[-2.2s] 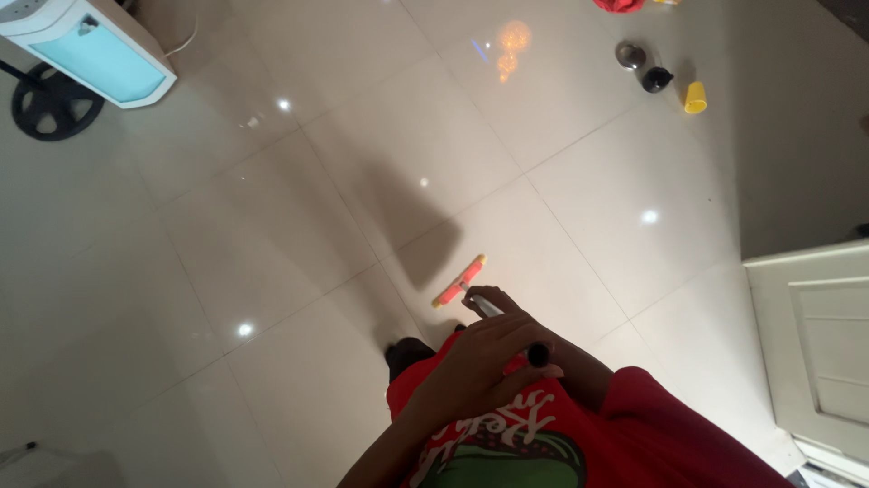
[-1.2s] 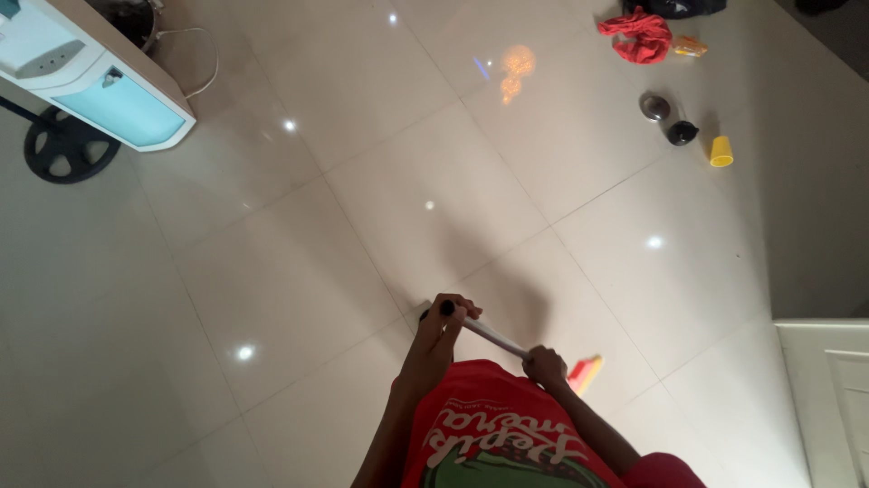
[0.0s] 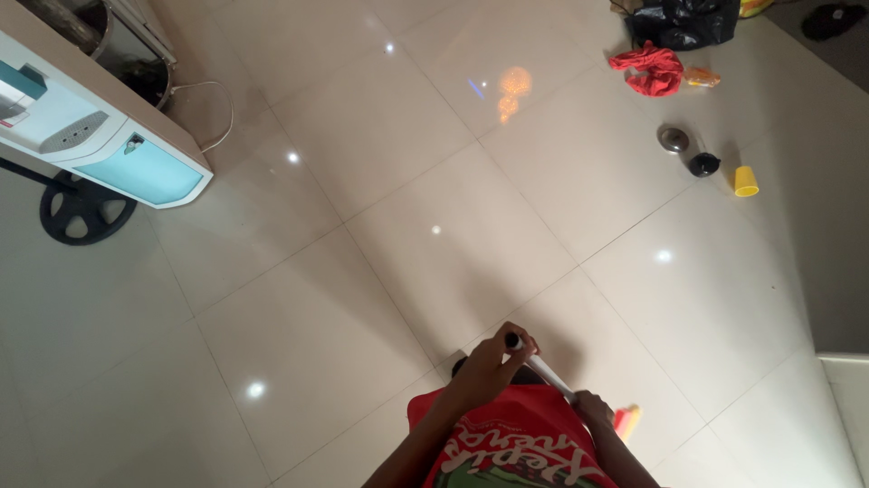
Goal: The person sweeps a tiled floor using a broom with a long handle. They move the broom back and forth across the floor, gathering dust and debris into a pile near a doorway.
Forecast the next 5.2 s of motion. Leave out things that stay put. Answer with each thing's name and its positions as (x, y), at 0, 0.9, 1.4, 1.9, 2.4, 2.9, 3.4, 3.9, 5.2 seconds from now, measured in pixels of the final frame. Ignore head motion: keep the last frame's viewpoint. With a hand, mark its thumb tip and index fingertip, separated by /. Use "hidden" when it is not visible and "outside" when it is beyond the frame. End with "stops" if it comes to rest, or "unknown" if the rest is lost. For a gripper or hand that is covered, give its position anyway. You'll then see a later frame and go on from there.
long-handled broom with red and yellow head: (557, 384) (490, 249) (501, 233) (500, 232) (456, 178) (453, 198) (445, 174) (464, 167) (476, 146)
left hand: (528, 347)/(529, 346) (585, 292)/(593, 271) (483, 176)/(486, 172) (476, 167)/(477, 167) (521, 192)/(521, 170) (424, 130)/(432, 134) (439, 126)/(441, 114) (466, 133)/(466, 121) (486, 115)/(484, 108)
right hand: (568, 397)/(567, 397) (476, 261)/(477, 259) (502, 262)/(509, 263) (503, 265)/(508, 262) (444, 200)/(446, 198) (465, 238)/(471, 240) (440, 205)/(444, 202) (441, 193)/(446, 196) (449, 171)/(452, 164)

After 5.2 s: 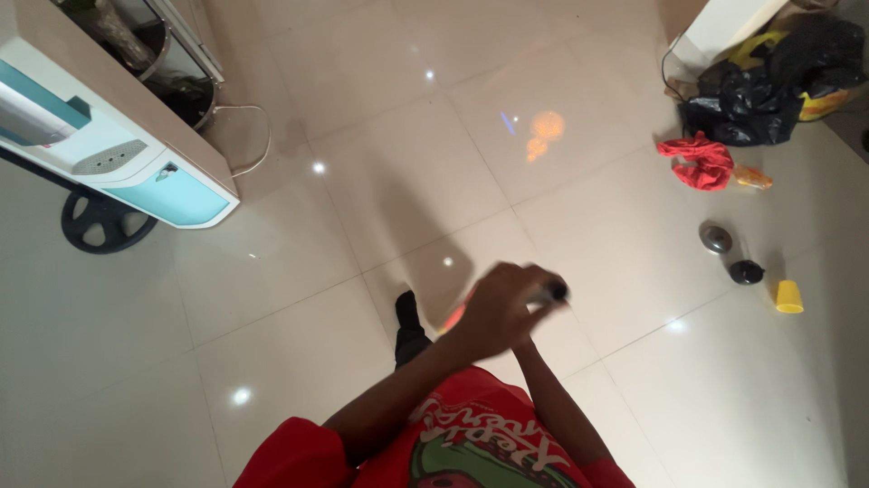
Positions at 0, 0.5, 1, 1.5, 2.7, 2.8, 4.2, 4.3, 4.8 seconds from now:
long-handled broom with red and yellow head: (535, 301) (473, 306) (485, 270) (482, 255) (431, 203) (430, 205) (421, 222) (429, 233) (464, 269)
left hand: (564, 309)/(561, 295) (431, 242)/(432, 239) (544, 318)/(549, 297) (483, 186)/(483, 175) (428, 217)/(436, 205) (427, 219)/(434, 211) (416, 237)/(424, 232) (429, 251)/(437, 248) (463, 301)/(469, 297)
right hand: (495, 300)/(498, 287) (479, 321)/(487, 333) (483, 282)/(471, 276) (473, 277)/(477, 292) (442, 197)/(436, 208) (451, 197)/(444, 212) (432, 208)/(427, 225) (438, 215)/(435, 236) (429, 215)/(429, 233)

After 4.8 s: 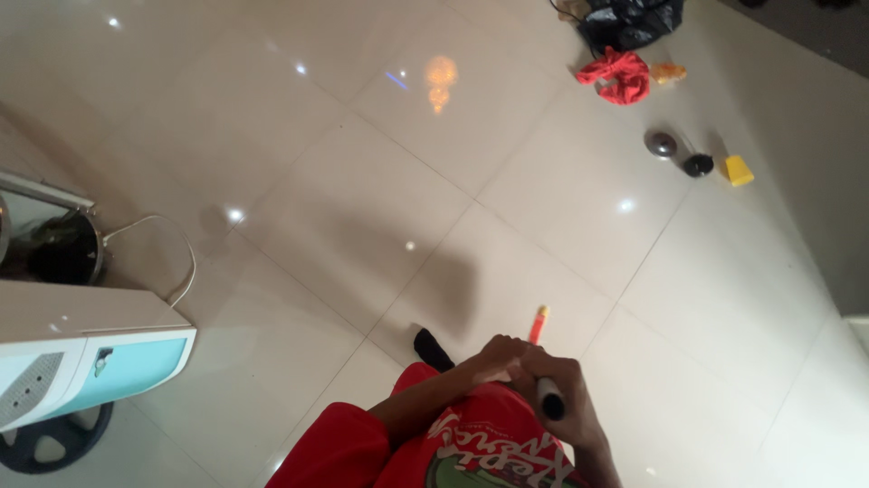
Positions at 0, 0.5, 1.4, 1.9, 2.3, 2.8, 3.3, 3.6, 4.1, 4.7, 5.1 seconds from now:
long-handled broom with red and yellow head: (540, 366) (497, 375) (625, 479) (518, 394) (541, 375) (586, 347) (507, 251) (540, 245) (722, 291) (736, 345) (804, 360)
left hand: (530, 372)/(530, 361) (477, 363)/(476, 352) (597, 455)/(608, 449) (479, 366)/(485, 349) (523, 368)/(520, 364) (571, 362)/(579, 358) (477, 255)/(483, 242) (508, 261)/(511, 255) (682, 311)/(691, 310) (668, 347)/(678, 356) (728, 355)/(736, 365)
right hand: (518, 373)/(525, 391) (537, 416)/(545, 438) outside (593, 474)/(601, 479) (568, 408)/(575, 433) (589, 357)/(598, 389) (552, 272)/(561, 284) (609, 239)/(614, 253) (733, 260)/(758, 283) (841, 346)/(819, 372) outside

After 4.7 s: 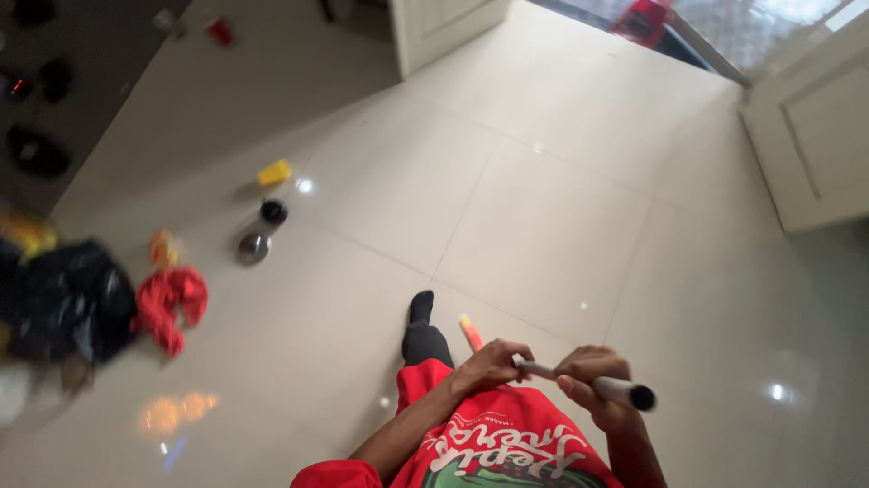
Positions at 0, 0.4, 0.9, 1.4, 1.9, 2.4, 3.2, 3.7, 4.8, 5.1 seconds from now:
long-handled broom with red and yellow head: (534, 367) (530, 297) (506, 266) (461, 378) (462, 335) (503, 235) (584, 317) (573, 242) (655, 473) (649, 478)
left hand: (526, 373)/(533, 362) (518, 311)/(527, 305) (497, 274)/(505, 271) (448, 398)/(455, 399) (456, 346)/(463, 342) (498, 247)/(500, 240) (547, 343)/(545, 334) (547, 236)/(550, 231) (608, 449)/(614, 447) (614, 445)/(619, 439)
right hand: (557, 377)/(586, 391) (537, 305)/(556, 325) (526, 307)/(516, 332) (445, 358)/(442, 385) (463, 330)/(450, 344) (498, 259)/(477, 266) (602, 245)/(594, 267) (589, 285)/(578, 284) outside outside

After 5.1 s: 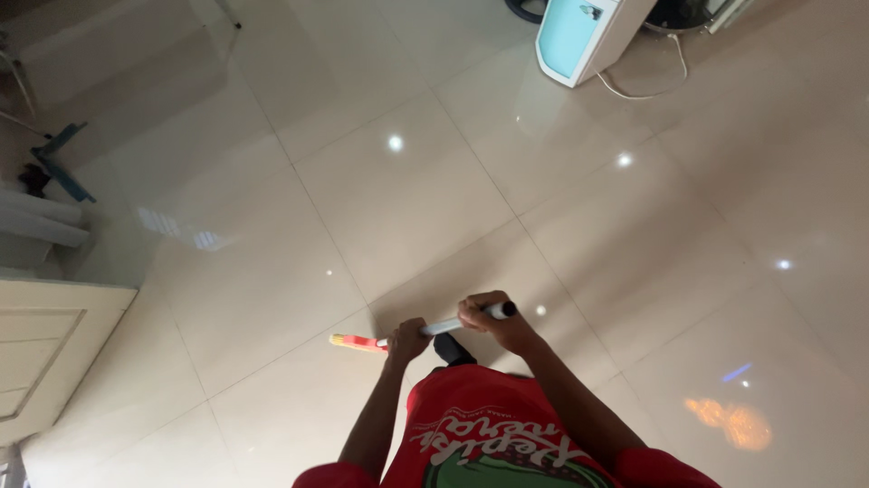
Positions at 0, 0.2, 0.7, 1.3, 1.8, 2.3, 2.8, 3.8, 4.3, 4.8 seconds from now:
long-handled broom with red and yellow head: (437, 327) (453, 310) (510, 270) (614, 215) (582, 260) (647, 229) (636, 217) (576, 261) (544, 275) (425, 346)
left hand: (434, 329)/(426, 328) (447, 316)/(440, 311) (495, 277)/(490, 272) (610, 219)/(603, 224) (558, 271)/(548, 269) (648, 235)/(643, 229) (644, 216)/(644, 212) (743, 211)/(725, 233) (494, 288)/(527, 310) (448, 344)/(470, 362)
right hand: (463, 314)/(481, 326) (495, 286)/(507, 300) (545, 243)/(552, 259) (636, 212)/(660, 214) (648, 227)/(666, 238) (690, 184)/(701, 201) (648, 209)/(619, 181) (530, 272)/(531, 272) (532, 272)/(545, 267) (425, 337)/(435, 332)

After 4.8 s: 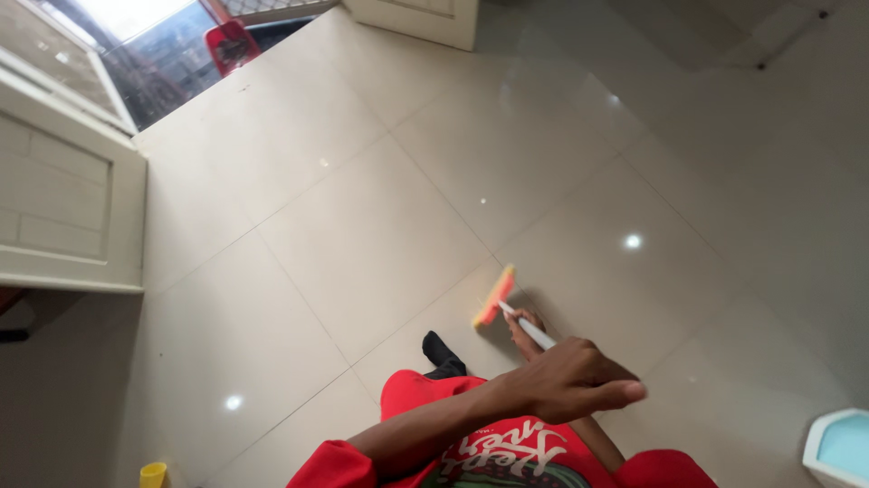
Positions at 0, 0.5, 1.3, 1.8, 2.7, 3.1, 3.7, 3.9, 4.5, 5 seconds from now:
long-handled broom with red and yellow head: (535, 333) (531, 279) (413, 228) (358, 181) (243, 114) (264, 99) (167, 26) (148, 3) (195, 25) outside
left hand: (637, 386)/(585, 401) (556, 286)/(541, 266) (484, 259)/(480, 236) (309, 136)/(305, 130) (275, 109)/(274, 92) (168, 3)/(167, 3) outside outside outside outside
right hand: (514, 323)/(517, 331) (492, 283)/(500, 294) (411, 237)/(413, 233) (374, 209)/(382, 213) (261, 137)/(266, 139) (300, 149)/(311, 147) (202, 46)/(207, 56) (175, 39)/(194, 43) (260, 89)/(270, 93) outside

